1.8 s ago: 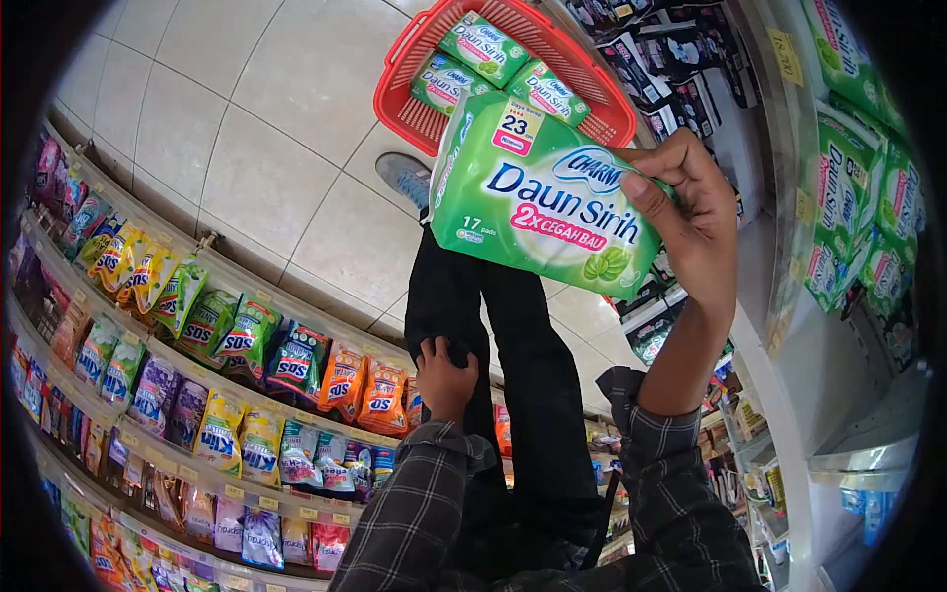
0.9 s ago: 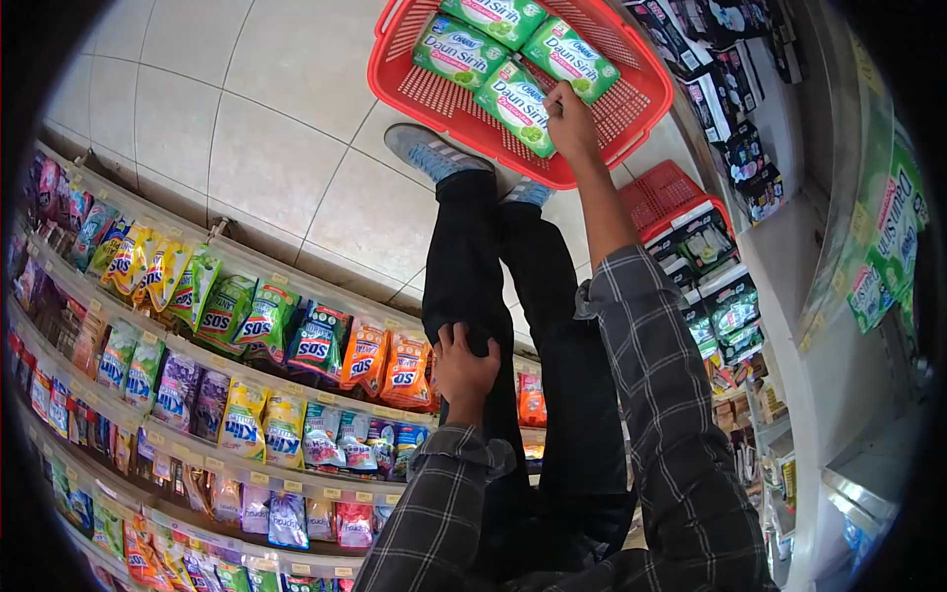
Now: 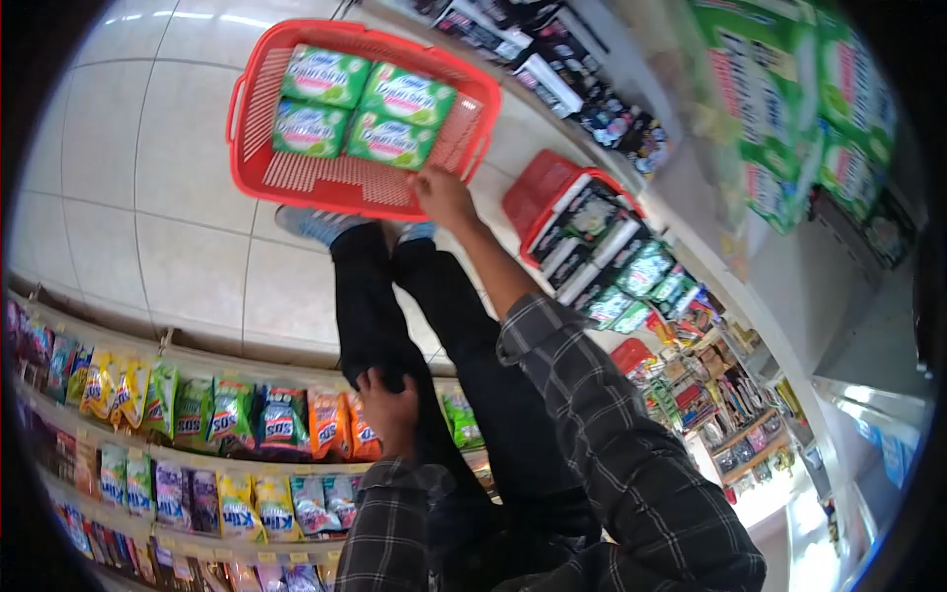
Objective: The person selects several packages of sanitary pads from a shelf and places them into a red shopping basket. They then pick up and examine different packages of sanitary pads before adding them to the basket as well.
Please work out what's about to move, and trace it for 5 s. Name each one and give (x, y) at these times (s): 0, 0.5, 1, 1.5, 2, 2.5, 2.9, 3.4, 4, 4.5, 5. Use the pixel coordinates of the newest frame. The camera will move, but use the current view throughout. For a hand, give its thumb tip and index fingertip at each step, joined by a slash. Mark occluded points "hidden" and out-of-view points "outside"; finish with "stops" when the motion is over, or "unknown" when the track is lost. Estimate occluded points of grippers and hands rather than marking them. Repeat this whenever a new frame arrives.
green Charm Daun Sirih 13-pad pack: (778, 185) (778, 185) (778, 185) (783, 172) (778, 276) (382, 320) (375, 375) (365, 333) (336, 169) (293, 138) (301, 141)
left hand: (406, 379)/(380, 371) (414, 385)/(388, 376) (414, 395)/(390, 388) (379, 406)/(357, 397) (365, 402)/(345, 391) (365, 400)/(345, 389) (367, 399)/(348, 392) (368, 399)/(349, 391) (356, 399)/(340, 390) (343, 398)/(329, 390) (338, 399)/(325, 390)
right hand: (414, 180)/(419, 181) (449, 217)/(455, 222) (494, 265)/(498, 258) (773, 206)/(798, 184) (774, 332)/(771, 316) (438, 337)/(444, 319) (409, 356)/(416, 336) (390, 295)/(398, 281) (348, 155)/(357, 145) (300, 146)/(322, 102) (302, 153)/(326, 114)

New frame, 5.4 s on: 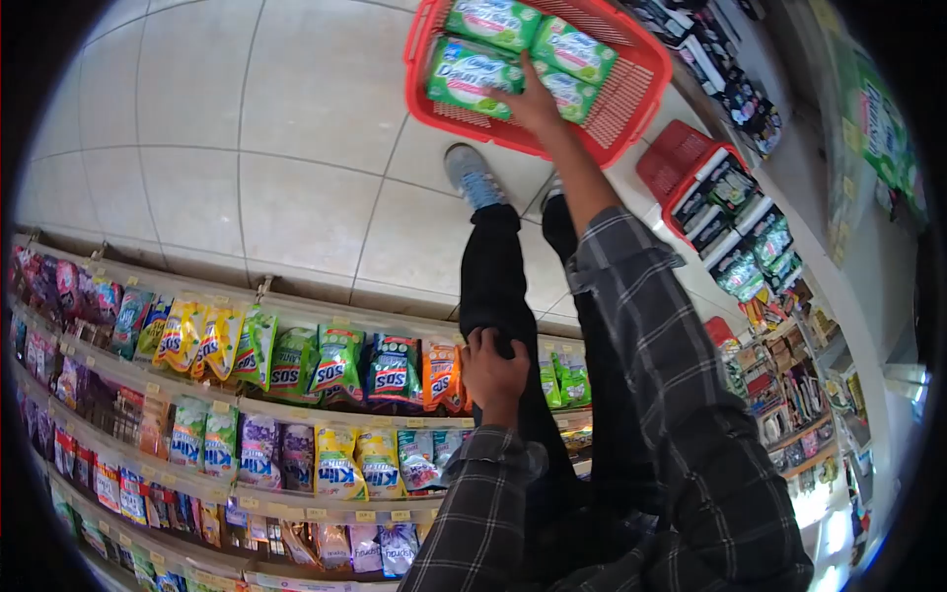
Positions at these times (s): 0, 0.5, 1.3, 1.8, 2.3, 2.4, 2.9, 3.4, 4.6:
green Charm Daun Sirih 13-pad pack: hidden hidden hidden hidden hidden hidden (750, 223) (663, 205) (666, 216)
left hand: (513, 343)/(495, 334) (523, 346)/(505, 337) (539, 352)/(519, 344) (542, 352)/(523, 342) (541, 350)/(519, 340) (538, 347)/(518, 338) (536, 348)/(517, 340) (533, 348)/(514, 339) (530, 345)/(508, 335)
right hand: (481, 91)/(526, 50) (570, 129)/(571, 134) unknown

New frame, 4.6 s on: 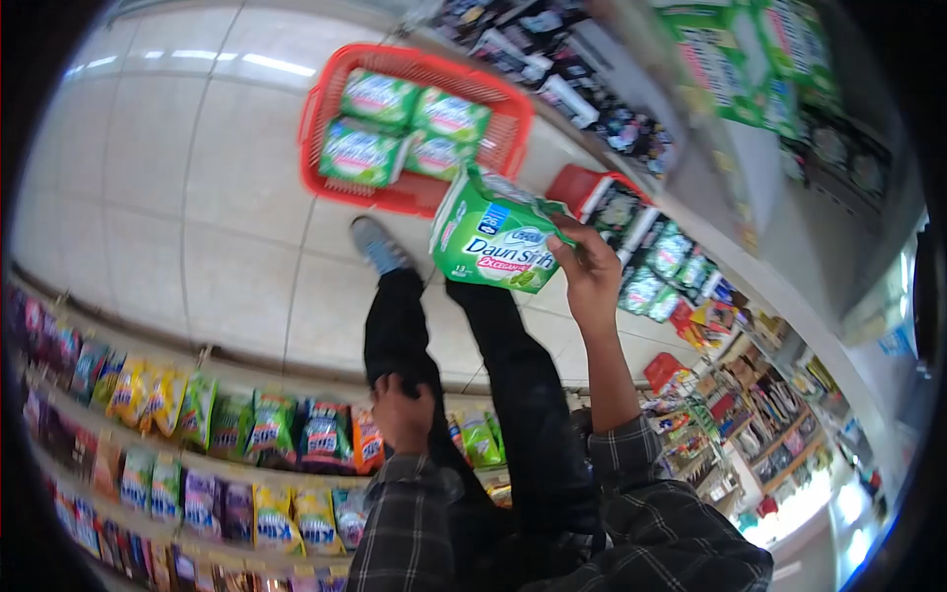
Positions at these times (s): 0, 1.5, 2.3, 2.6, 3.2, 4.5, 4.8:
green Charm Daun Sirih 13-pad pack: (500, 237) (812, 121) stops
green Charm Daun Sirih 15-pad pack: (713, 62) (719, 55) (417, 223) (409, 224) (384, 109) (373, 100) (373, 100)
right hand: (552, 243)/(556, 233) (749, 86)/(765, 66) (470, 204)/(464, 191) (451, 205)/(449, 188) (401, 94)/(410, 86) (413, 131)/(412, 143) (464, 181)/(457, 206)

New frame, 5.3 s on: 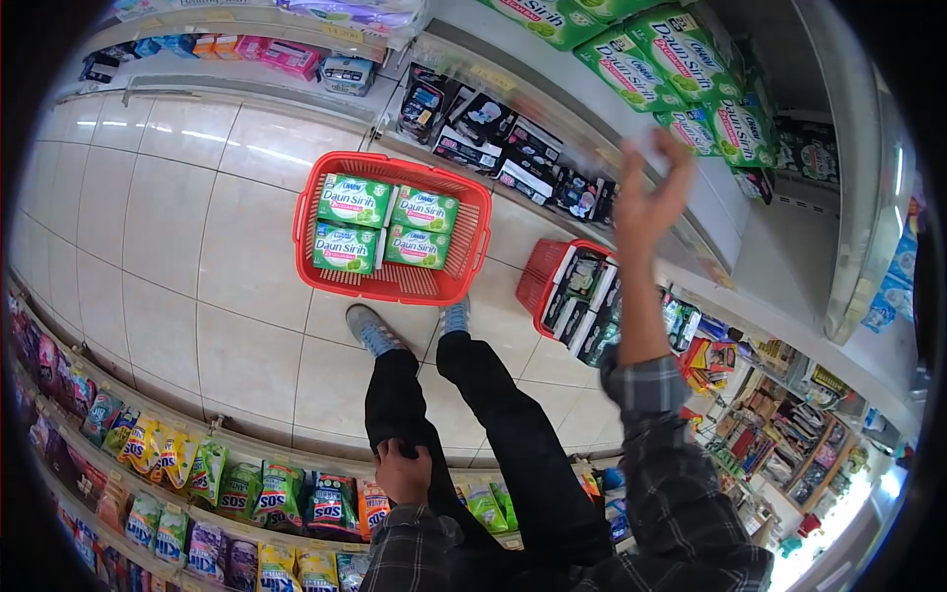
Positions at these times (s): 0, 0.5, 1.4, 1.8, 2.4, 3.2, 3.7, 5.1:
green Charm Daun Sirih pad pack: hidden outside outside (645, 26) (473, 276) (471, 249) (425, 216) (429, 212)
right hand: (627, 143)/(654, 136) (685, 60)/(705, 34) outside (701, 112)/(741, 98) (527, 287)/(524, 284) (507, 248)/(512, 240) (451, 205)/(457, 204) (437, 253)/(441, 221)

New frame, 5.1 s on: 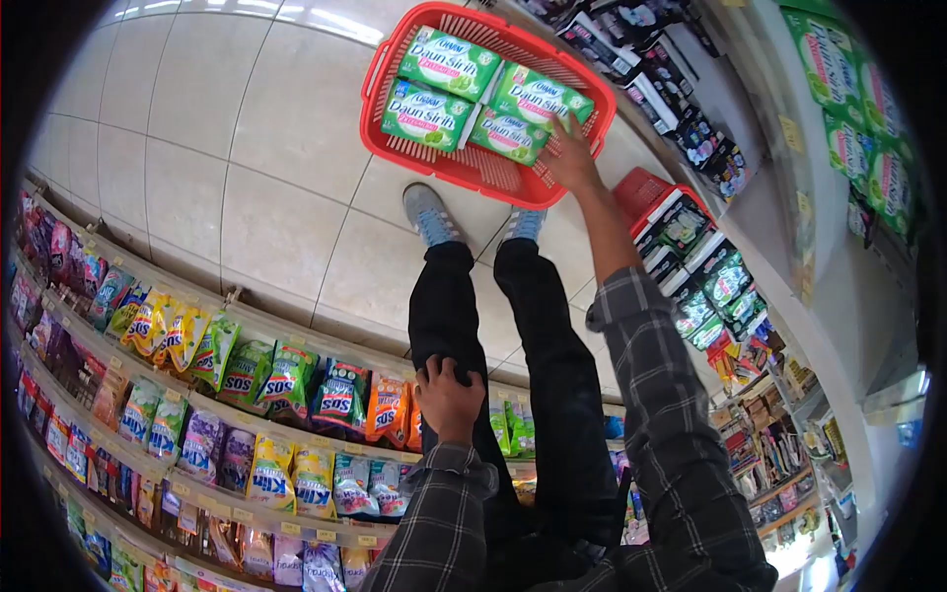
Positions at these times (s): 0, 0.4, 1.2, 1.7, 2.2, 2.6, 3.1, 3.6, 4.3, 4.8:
green Charm Daun Sirih pad pack: hidden hidden hidden (592, 242) (528, 220) (506, 148) (515, 146) (525, 157) stops
red shopping basket: (487, 107) (487, 107) (487, 107) (487, 107) (487, 107) (487, 107) (487, 107) (487, 109) (518, 133) (518, 133)
left hand: (468, 375)/(453, 365) (465, 375)/(446, 366) (448, 366)/(427, 354) (458, 368)/(441, 357) (457, 365)/(439, 355) (456, 369)/(439, 360) (455, 368)/(439, 359) (453, 369)/(437, 358) (446, 367)/(429, 357) (306, 414)/(318, 377)
right hand: (539, 149)/(552, 114) (719, 34)/(730, 28) unknown

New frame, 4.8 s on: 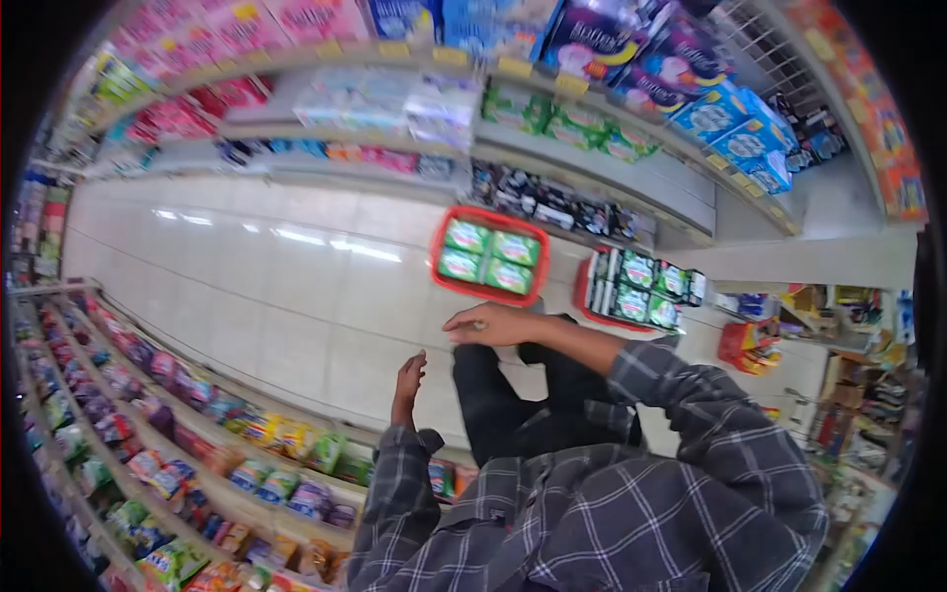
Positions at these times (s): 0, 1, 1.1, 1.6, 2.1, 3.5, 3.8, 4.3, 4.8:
purple Softex pad pack: (678, 62) (678, 62) (678, 62) (678, 62) (679, 35) (467, 184) (460, 169) (465, 311) (466, 232)
right hand: (452, 341)/(446, 331) (646, 302)/(659, 265) (672, 339)/(675, 310) (704, 205)/(717, 191) (703, 69)/(716, 41) (520, 181)/(543, 123) (524, 171)/(563, 126) (475, 296)/(477, 303) (465, 229)/(475, 230)

